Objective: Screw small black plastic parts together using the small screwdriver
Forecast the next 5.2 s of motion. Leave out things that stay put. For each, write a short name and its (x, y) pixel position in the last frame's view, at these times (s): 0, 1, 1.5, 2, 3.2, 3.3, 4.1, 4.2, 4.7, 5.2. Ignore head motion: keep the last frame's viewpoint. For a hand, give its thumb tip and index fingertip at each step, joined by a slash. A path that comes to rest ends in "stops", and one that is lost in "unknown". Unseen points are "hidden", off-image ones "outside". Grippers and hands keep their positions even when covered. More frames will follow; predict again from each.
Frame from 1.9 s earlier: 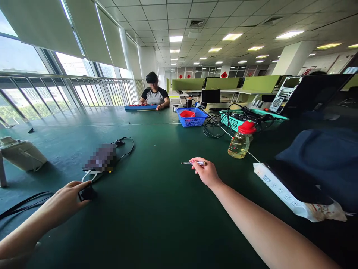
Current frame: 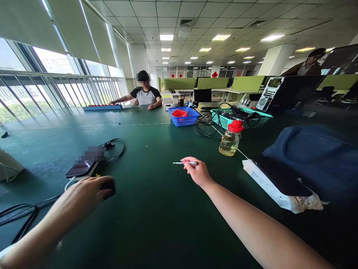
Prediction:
small silver screwdriver: (186, 163) (187, 165) (186, 172) (185, 175) (181, 179) (182, 178) (178, 183) (177, 182) (175, 183) (178, 181)
right hand: (184, 161)/(181, 163) (184, 162)/(184, 169) (183, 167)/(183, 175) (182, 171)/(183, 179) (175, 177)/(177, 183) (175, 176)/(178, 181) (169, 183)/(175, 185) (169, 183)/(174, 185) (169, 184)/(171, 180) (173, 181)/(174, 178)

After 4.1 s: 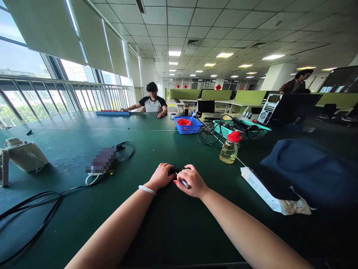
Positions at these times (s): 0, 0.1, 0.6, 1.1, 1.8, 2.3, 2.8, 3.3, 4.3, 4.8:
small silver screwdriver: (182, 181) (182, 181) (180, 181) (183, 179) (181, 181) (186, 176) (186, 175) (189, 171) (188, 171) (185, 177)
right hand: (175, 180)/(180, 183) (175, 180)/(179, 182) (175, 181)/(176, 178) (179, 179)/(180, 177) (176, 180)/(179, 185) (182, 173)/(183, 180) (182, 172)/(183, 179) (185, 165)/(186, 173) (183, 168)/(184, 173) (178, 176)/(179, 180)

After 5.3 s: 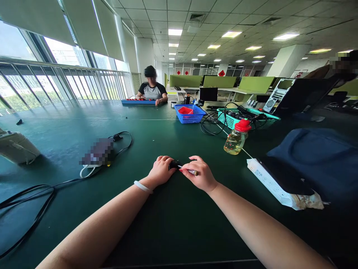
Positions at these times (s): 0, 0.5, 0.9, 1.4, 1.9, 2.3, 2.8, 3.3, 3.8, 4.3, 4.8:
small silver screwdriver: (189, 170) (189, 169) (189, 168) (192, 164) (192, 162) (193, 164) (193, 164) (191, 164) (192, 164) (194, 164) (190, 162)
right hand: (181, 168)/(181, 172) (182, 167)/(182, 171) (184, 164)/(183, 169) (188, 160)/(186, 165) (191, 158)/(190, 164) (190, 160)/(189, 167) (190, 159)/(189, 167) (188, 162)/(186, 166) (190, 161)/(188, 167) (189, 159)/(188, 166) (187, 160)/(186, 164)

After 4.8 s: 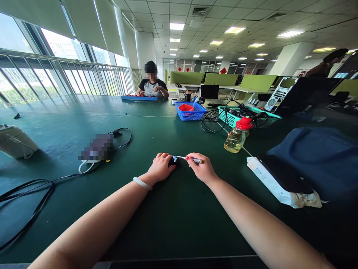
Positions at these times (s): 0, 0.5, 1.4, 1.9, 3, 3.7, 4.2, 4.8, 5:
tiny black plastic insert: (175, 158) (179, 158) (187, 157) stops

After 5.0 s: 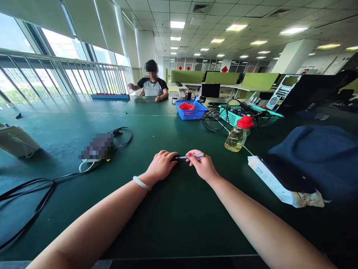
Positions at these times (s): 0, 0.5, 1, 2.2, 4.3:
small silver screwdriver: (190, 156) (204, 151) (204, 151) (201, 154) (197, 156)
black plastic frame: (173, 158) hidden hidden (178, 166) (77, 182)
small black plastic block: (175, 161) (175, 162) (175, 162) (180, 165) (83, 185)
left hand: (177, 161)/(178, 155) (169, 157)/(169, 155) (171, 159)/(169, 161) (184, 170)/(184, 157) (72, 180)/(80, 173)
right hand: (189, 153)/(187, 156) (204, 143)/(202, 151) (203, 144)/(201, 151) (200, 146)/(198, 154) (196, 150)/(194, 157)

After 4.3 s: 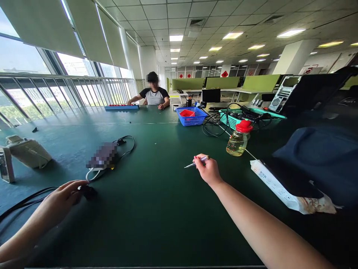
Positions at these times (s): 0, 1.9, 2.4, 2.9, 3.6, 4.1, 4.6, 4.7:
black plastic frame: (84, 191) hidden hidden (70, 190) (84, 193) (86, 192) (124, 175) (148, 172)
small black plastic block: (89, 193) (88, 194) (88, 194) (88, 194) (90, 190) (90, 191) (127, 174) (150, 173)

